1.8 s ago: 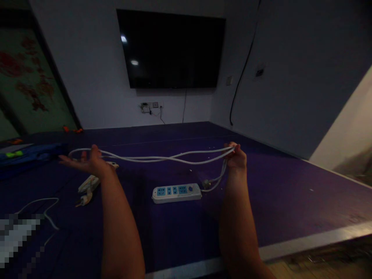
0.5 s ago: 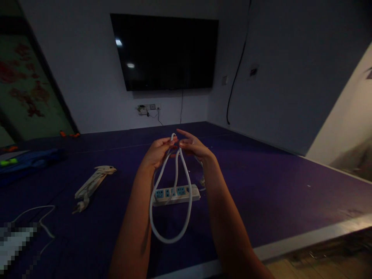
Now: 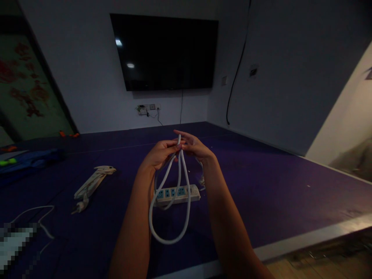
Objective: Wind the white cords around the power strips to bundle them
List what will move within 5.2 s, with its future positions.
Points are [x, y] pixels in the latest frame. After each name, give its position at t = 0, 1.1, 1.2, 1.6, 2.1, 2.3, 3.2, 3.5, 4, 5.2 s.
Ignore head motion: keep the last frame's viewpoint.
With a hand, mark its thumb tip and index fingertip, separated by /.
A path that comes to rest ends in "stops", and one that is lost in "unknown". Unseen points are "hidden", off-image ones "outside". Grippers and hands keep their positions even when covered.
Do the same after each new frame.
white power strip with blue sockets and white cord: [176, 194] [176, 193] [176, 194] [176, 194] [175, 195] [172, 196] [173, 195] [170, 198] [170, 199] [174, 197]
left hand: [184, 147]/[186, 142] [180, 145]/[174, 162] [183, 148]/[174, 165] [187, 150]/[170, 159] [172, 132]/[166, 148] [170, 130]/[164, 147] [167, 136]/[165, 148] [151, 132]/[156, 142] [150, 131]/[161, 134] [158, 140]/[155, 138]
right hand: [179, 147]/[176, 131] [180, 145]/[178, 129] [180, 144]/[178, 131] [187, 134]/[180, 134] [181, 146]/[178, 132] [175, 142]/[175, 130] [170, 142]/[167, 125] [171, 149]/[155, 130] [174, 141]/[158, 131] [176, 142]/[174, 135]

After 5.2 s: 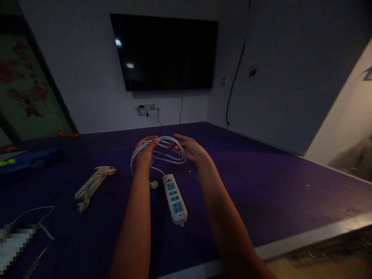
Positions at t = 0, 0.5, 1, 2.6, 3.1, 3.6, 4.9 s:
left hand: [159, 140]/[155, 138] [160, 137]/[160, 142] [188, 157]/[177, 124] [171, 149]/[166, 143] unknown
right hand: [176, 142]/[175, 135] [173, 140]/[173, 135] [173, 141]/[173, 135] [178, 144]/[178, 136] [173, 154]/[170, 152] [179, 198]/[165, 182] [166, 194]/[173, 190]

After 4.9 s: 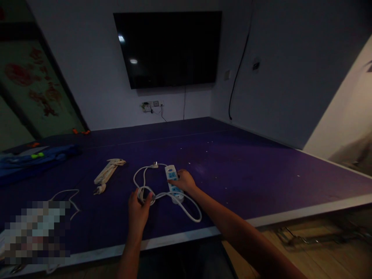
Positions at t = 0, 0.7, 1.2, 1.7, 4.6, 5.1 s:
white power strip with blue sockets and white cord: [174, 183] [172, 174] [160, 166] [137, 161] [129, 163] [129, 163]
right hand: [169, 182]/[175, 179] [175, 167]/[171, 163] [181, 161]/[177, 159] [174, 166]/[172, 163] [171, 162]/[167, 160] [171, 163]/[166, 161]

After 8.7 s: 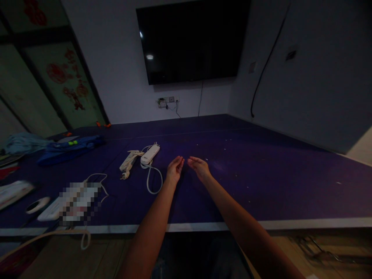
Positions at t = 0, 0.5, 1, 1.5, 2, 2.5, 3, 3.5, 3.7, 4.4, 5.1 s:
white power strip with blue sockets and white cord: [150, 154] [150, 154] [150, 154] [150, 154] [153, 153] [150, 154] [169, 156] [195, 160] [197, 163] [204, 170] [203, 168]
right hand: [189, 162]/[191, 159] [189, 161]/[191, 159] [188, 162]/[191, 160] [189, 159]/[191, 160] [197, 152]/[194, 161] [197, 152]/[194, 160] [192, 155]/[191, 160] unknown

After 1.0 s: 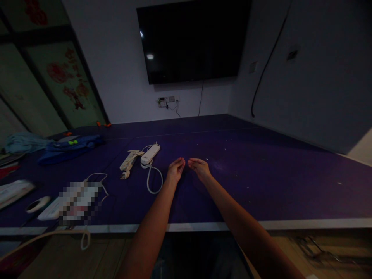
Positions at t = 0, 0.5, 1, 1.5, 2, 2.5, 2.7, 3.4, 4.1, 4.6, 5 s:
white power strip with blue sockets and white cord: [151, 154] [151, 154] [153, 153] [150, 154] [169, 156] [195, 160] [197, 163] [204, 170] [203, 168] [203, 171] [204, 171]
right hand: [188, 162]/[191, 160] [189, 159]/[191, 160] [197, 152]/[194, 160] [197, 152]/[194, 160] [192, 155]/[191, 160] unknown

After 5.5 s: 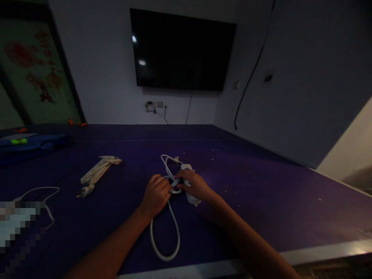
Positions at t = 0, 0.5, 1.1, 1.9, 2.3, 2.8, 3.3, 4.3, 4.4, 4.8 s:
left hand: [168, 190]/[172, 191] [175, 187]/[172, 184] [174, 188]/[172, 190] [168, 181]/[163, 187] [164, 174]/[163, 179] [168, 178]/[163, 175] [172, 183]/[172, 169] [166, 179]/[164, 172] [167, 179]/[164, 172] [168, 182]/[167, 169]
right hand: [178, 187]/[174, 180] [183, 174]/[181, 174] [194, 168]/[192, 179] [199, 168]/[196, 175] [198, 167]/[195, 174] [202, 166]/[201, 169] [173, 189]/[174, 182] [275, 181]/[278, 184] [269, 171]/[289, 179] [174, 187]/[172, 177]

